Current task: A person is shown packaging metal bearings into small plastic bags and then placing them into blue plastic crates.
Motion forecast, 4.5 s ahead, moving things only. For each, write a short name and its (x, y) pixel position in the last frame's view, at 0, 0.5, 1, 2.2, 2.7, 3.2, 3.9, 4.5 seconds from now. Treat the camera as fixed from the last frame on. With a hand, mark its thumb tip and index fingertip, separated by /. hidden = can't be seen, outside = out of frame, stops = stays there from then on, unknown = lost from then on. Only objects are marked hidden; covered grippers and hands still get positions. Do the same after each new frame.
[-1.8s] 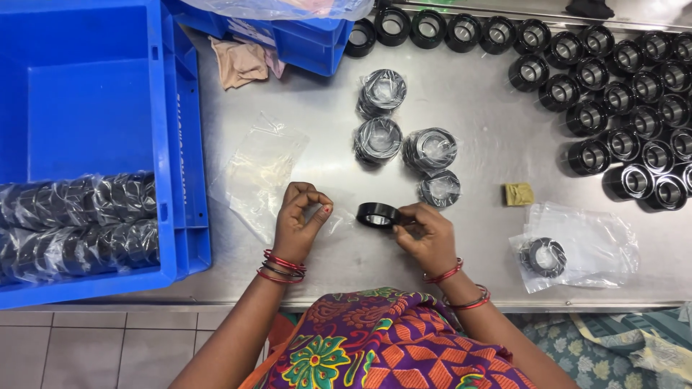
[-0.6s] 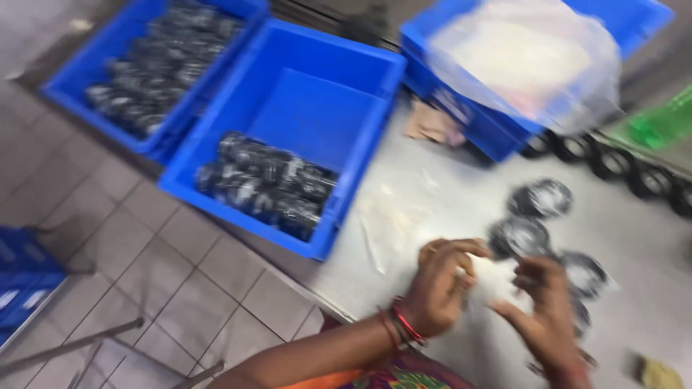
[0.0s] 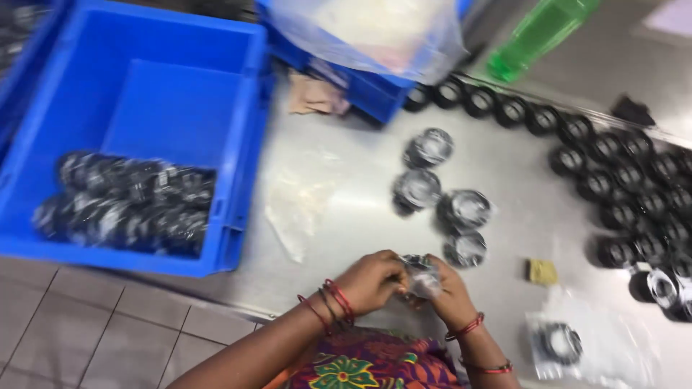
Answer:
black metal bearing ring: (419, 274) (477, 262) (471, 248) stops
small clear plastic bag: (423, 280) (475, 260) (471, 248) stops
small clear plastic bag: (299, 194) (299, 194) (309, 203) (373, 222) (361, 230) (347, 277) (362, 272) (351, 232)
left hand: (401, 290)/(403, 279) (360, 226)/(371, 203) (307, 200)/(289, 188) (356, 205)/(354, 211) (339, 219)/(346, 227) (346, 181)/(345, 213) (361, 193)/(366, 222) (362, 222)/(367, 205)
right hand: (420, 277)/(419, 261) (470, 268)/(478, 261) (422, 262)/(439, 258) (396, 199)/(394, 195) (393, 194)/(393, 189) (344, 204)/(352, 217) (372, 198)/(374, 215) (414, 252)/(416, 250)

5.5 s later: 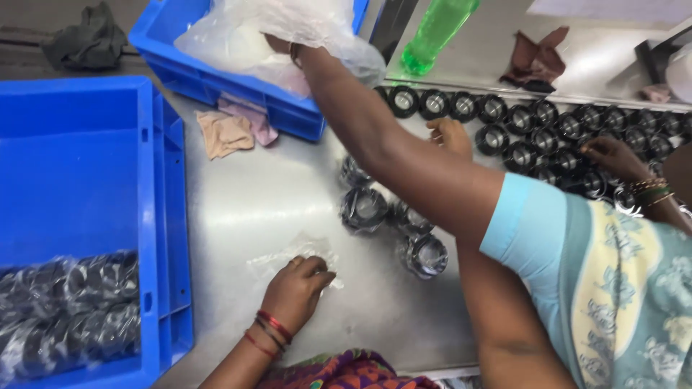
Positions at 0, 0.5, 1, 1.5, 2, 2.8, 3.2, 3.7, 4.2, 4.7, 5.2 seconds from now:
black metal bearing ring: (403, 102) (403, 102) (400, 89) (419, 117) (400, 283) (332, 292) (348, 280) (323, 280) (348, 266) (367, 269) (368, 303)
small clear plastic bag: (303, 263) (299, 256) (322, 253) (313, 269) (307, 279) (298, 286) (316, 291) (328, 287) (353, 280) (366, 269) (368, 303)
small clear plastic bag: hidden hidden hidden hidden (299, 254) (299, 254) (299, 254) (299, 254) (299, 254) (303, 259) (273, 253)
left hand: (321, 283)/(331, 280) (325, 265)/(321, 259) (331, 259)/(327, 248) (317, 257)/(317, 257) (325, 296)/(323, 289) (304, 302)/(300, 294) (314, 296)/(307, 291) (341, 282)/(332, 277) (330, 299)/(330, 292) (316, 273)/(315, 265) (302, 257)/(307, 257)
right hand: (342, 28)/(320, 24) outside (437, 118)/(441, 93) (404, 165)/(421, 128) (386, 301)/(405, 256) (325, 302)/(324, 284) (334, 322)/(336, 246) (311, 317)/(340, 228) (348, 274)/(348, 258) (373, 287)/(368, 270) (381, 134)/(394, 110)

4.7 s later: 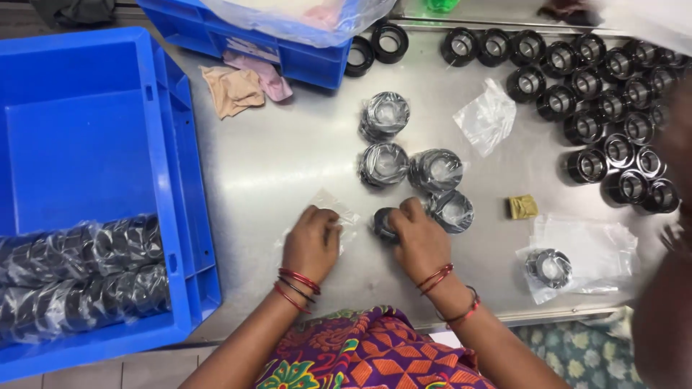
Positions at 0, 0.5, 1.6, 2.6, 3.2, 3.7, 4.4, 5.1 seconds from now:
black metal bearing ring: (390, 224) (394, 261) stops
black metal bearing ring: (389, 42) (389, 42) (418, 150) (370, 242) (359, 232) (367, 228) stops
small clear plastic bag: (390, 224) (394, 261) stops
small clear plastic bag: (324, 216) (295, 212) (290, 217) (287, 219) (284, 223) (307, 225) (322, 216) (316, 264)
left hand: (338, 229)/(337, 222) (324, 215)/(328, 215) (334, 237)/(330, 228) (328, 231)/(327, 228) (322, 232)/(322, 219) (286, 219)/(276, 213) (313, 231)/(305, 227) (330, 222)/(324, 221)
right hand: (396, 242)/(391, 226) (401, 82)/(415, 53) (426, 180)/(420, 126) (384, 259)/(370, 215) (368, 250)/(364, 206) (327, 223)/(324, 192) (337, 227)/(333, 204) (330, 254)/(338, 248)

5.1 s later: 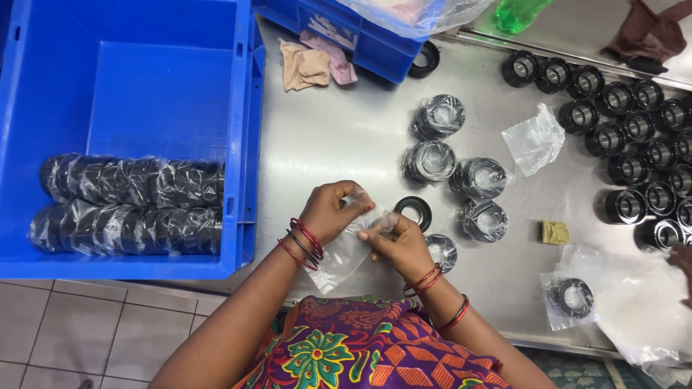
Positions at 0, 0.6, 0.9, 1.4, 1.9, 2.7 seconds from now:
black metal bearing ring: (412, 213) (415, 214) (404, 221) (362, 219) (364, 216) (413, 214)
small clear plastic bag: (348, 243) (322, 217) (310, 218) (323, 210) (379, 219) (400, 213)
left hand: (371, 205)/(365, 203) (363, 220)/(359, 182) (361, 222)/(358, 220) (349, 220)/(350, 213) (375, 239)/(375, 231) (383, 191)/(396, 156)
right hand: (364, 236)/(371, 233) (410, 231)/(420, 198) (393, 242)/(399, 196) (360, 217)/(366, 200) (361, 230)/(365, 203) (421, 230)/(418, 207)

